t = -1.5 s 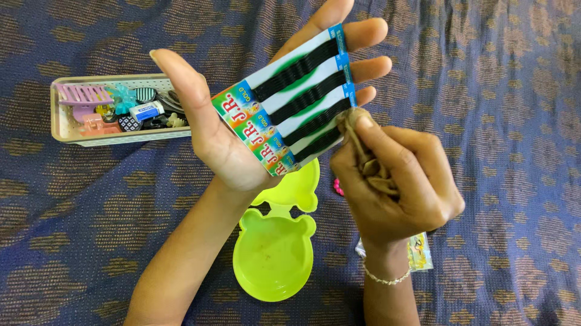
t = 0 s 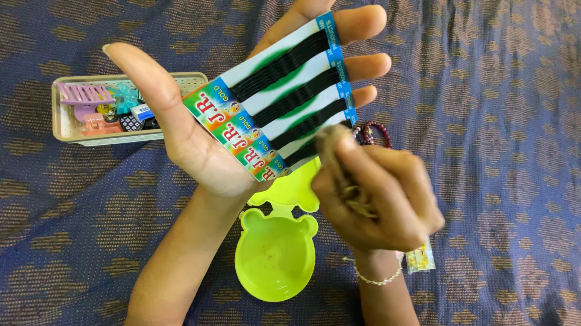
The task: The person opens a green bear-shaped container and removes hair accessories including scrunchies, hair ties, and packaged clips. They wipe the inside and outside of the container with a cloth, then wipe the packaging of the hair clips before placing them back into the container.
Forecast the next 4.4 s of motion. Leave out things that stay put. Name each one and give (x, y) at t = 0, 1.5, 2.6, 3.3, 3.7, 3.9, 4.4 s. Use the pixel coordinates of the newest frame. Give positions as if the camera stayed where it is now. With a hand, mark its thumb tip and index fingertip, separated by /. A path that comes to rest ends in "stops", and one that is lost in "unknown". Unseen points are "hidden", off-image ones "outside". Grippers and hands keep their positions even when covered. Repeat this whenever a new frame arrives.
card of black bobby pins: (277, 98) (276, 91) (350, 133) (347, 132) (354, 142) (353, 134) (354, 145)
tan fabric scrunchie: (346, 174) (323, 173) (395, 144) (360, 163) (414, 143) (362, 171) (406, 151)
left hand: (151, 91)/(152, 44) (151, 93)/(252, 1) (281, 91)/(384, 73) (270, 88)/(389, 73) (285, 96)/(402, 80) (281, 91)/(400, 82) (287, 95)/(405, 89)
right hand: (332, 151)/(347, 144) (299, 167)/(326, 134) (378, 119)/(397, 102) (342, 145)/(363, 129) (392, 125)/(415, 108) (350, 147)/(368, 132) (386, 128)/(409, 112)

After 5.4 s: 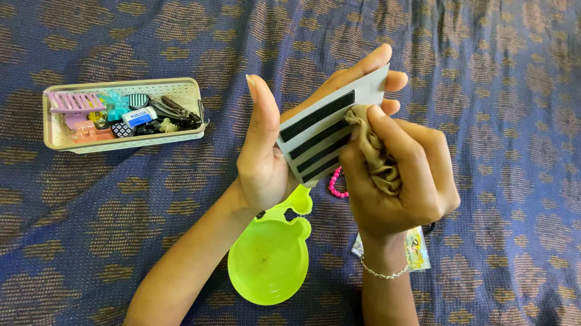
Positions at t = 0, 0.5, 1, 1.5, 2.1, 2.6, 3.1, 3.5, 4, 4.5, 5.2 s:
card of black bobby pins: (327, 125) (323, 123) (320, 115) (312, 107) (305, 106) (298, 104) (286, 101) (284, 95) (277, 91) (328, 133) (313, 126)
tan fabric scrunchie: (374, 151) (361, 159) (325, 178) (304, 189) (293, 195) (308, 183) (336, 166) (348, 162) (331, 170) (381, 139) (369, 152)
left hand: (239, 85)/(364, 74) (230, 77)/(363, 69) (217, 70)/(355, 66) (201, 67)/(346, 55) (191, 67)/(344, 38) (177, 68)/(327, 41) (162, 65)/(319, 22) (155, 63)/(314, 18) (140, 59)/(300, 13) (260, 68)/(377, 73) (236, 53)/(360, 69)
right hand: (350, 132)/(371, 114) (341, 135)/(359, 121) (309, 156)/(325, 138) (297, 168)/(306, 150) (283, 169)/(294, 158) (296, 159)/(306, 148) (318, 146)/(332, 131) (325, 136)/(337, 121) (314, 150)/(322, 135) (367, 116)/(384, 105) (355, 129)/(368, 113)

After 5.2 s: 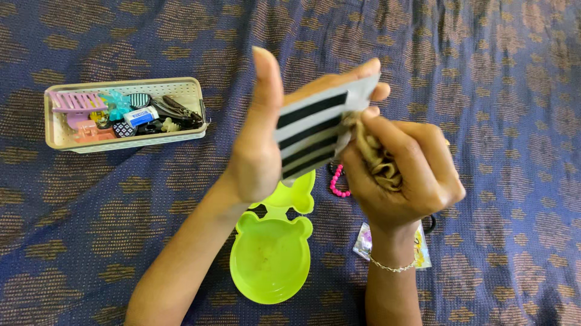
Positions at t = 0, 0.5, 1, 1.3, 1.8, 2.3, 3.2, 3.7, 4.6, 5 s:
card of black bobby pins: (320, 127) (310, 116) (279, 98) (299, 113) (343, 150) (328, 145) (276, 254) stops
tan fabric scrunchie: (376, 154) (383, 152) (380, 130) (342, 111) hidden hidden (343, 111) stops
left hand: (243, 51)/(368, 69) (215, 53)/(353, 64) (160, 55)/(310, 48) (229, 101)/(341, 52) (368, 243)/(374, 108) (274, 187)/(269, 71) (272, 140)/(281, 139) (281, 157)/(283, 142) (283, 155)/(284, 145) (282, 150)/(284, 144)
right hand: (361, 130)/(375, 114) (367, 126)/(380, 112) (362, 122)/(369, 115) (339, 114)/(339, 100) (380, 126)/(349, 125) (351, 149)/(343, 134) (282, 239)/(265, 223) (293, 240)/(268, 226) (282, 275)/(264, 235) (321, 212)/(316, 194)

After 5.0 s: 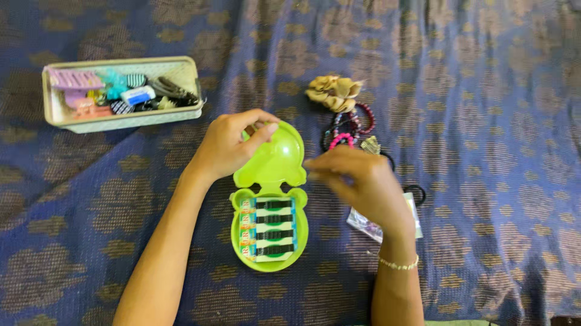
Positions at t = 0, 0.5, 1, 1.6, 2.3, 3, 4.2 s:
tan fabric scrunchie: (334, 93) (334, 93) (334, 93) (334, 93) (334, 93) (334, 93) (320, 113)
pink bead bracelet: (342, 143) (340, 153) (344, 161) (305, 154) (331, 194) (316, 206) (316, 206)
clear packet of purple beads: (366, 224) (366, 224) (366, 224) (366, 224) (365, 215) (264, 154) (323, 85)
left hand: (275, 128)/(276, 123) (276, 126)/(279, 124) (301, 149)/(305, 125) (311, 162)/(317, 158) (330, 195)/(338, 181) (242, 127)/(308, 101) (261, 60)/(344, 52)
right hand: (314, 186)/(309, 168) (331, 178)/(341, 169) (350, 153)/(360, 145) (361, 145)/(367, 136) (358, 212)/(368, 199) (267, 150)/(284, 124) (312, 111)/(322, 84)

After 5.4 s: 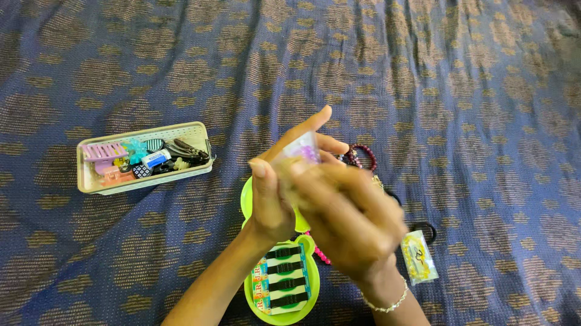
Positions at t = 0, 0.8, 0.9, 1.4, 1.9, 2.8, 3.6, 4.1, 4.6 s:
tan fabric scrunchie: (295, 177) (297, 174) (283, 195) (295, 191) (300, 195) (310, 203) (311, 175) (305, 195) (303, 183)
clear packet of purple beads: (300, 154) (272, 158) (272, 157) (258, 153) (249, 147) (266, 158) (266, 138) (269, 141) (293, 146)
left hand: (246, 167)/(322, 114) (207, 147)/(303, 109) (201, 147)/(298, 108) (181, 144)/(276, 101) (172, 138)/(262, 94) (223, 117)/(258, 110) (206, 108)/(272, 69) (208, 110)/(276, 73) (238, 114)/(316, 90)
right hand: (303, 182)/(309, 164) (297, 180)/(299, 161) (285, 196)/(283, 175) (291, 195)/(286, 173) (289, 195)/(286, 172) (277, 194)/(292, 158) (295, 173)/(293, 150) (287, 185)/(284, 163) (292, 178)/(289, 155)

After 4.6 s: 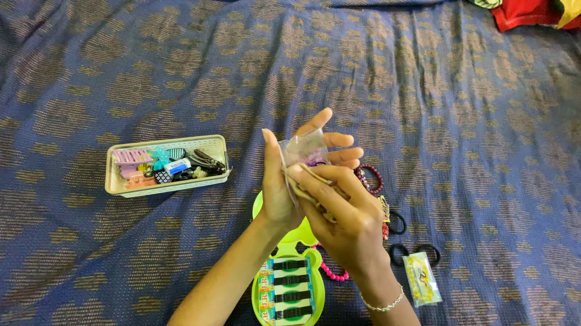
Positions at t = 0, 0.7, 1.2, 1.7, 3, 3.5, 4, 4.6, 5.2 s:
tan fabric scrunchie: (313, 192) (363, 175) (335, 212) (325, 163) (318, 163) stops
clear packet of purple beads: (305, 159) (324, 181) (311, 165) (289, 154) (278, 271) (282, 273) stops
clear packet of yellow beads: (421, 278) (421, 278) (421, 278) (421, 278) (421, 278) (421, 278) (421, 268) (402, 186) (261, 146)
left hand: (258, 130)/(326, 111) (293, 144)/(340, 125) (276, 127)/(327, 115) (279, 120)/(312, 112) (274, 115)/(299, 111) (275, 120)/(297, 117) (289, 126)/(310, 126) (359, 168)/(365, 137) (243, 110)/(267, 102)
right hand: (304, 187)/(302, 166) (348, 168)/(357, 147) (322, 214)/(309, 193) (320, 169)/(328, 147) (290, 289)/(284, 269) (350, 261)/(355, 250) (417, 281)/(430, 265) (399, 211)/(404, 195) (341, 152)/(346, 136)

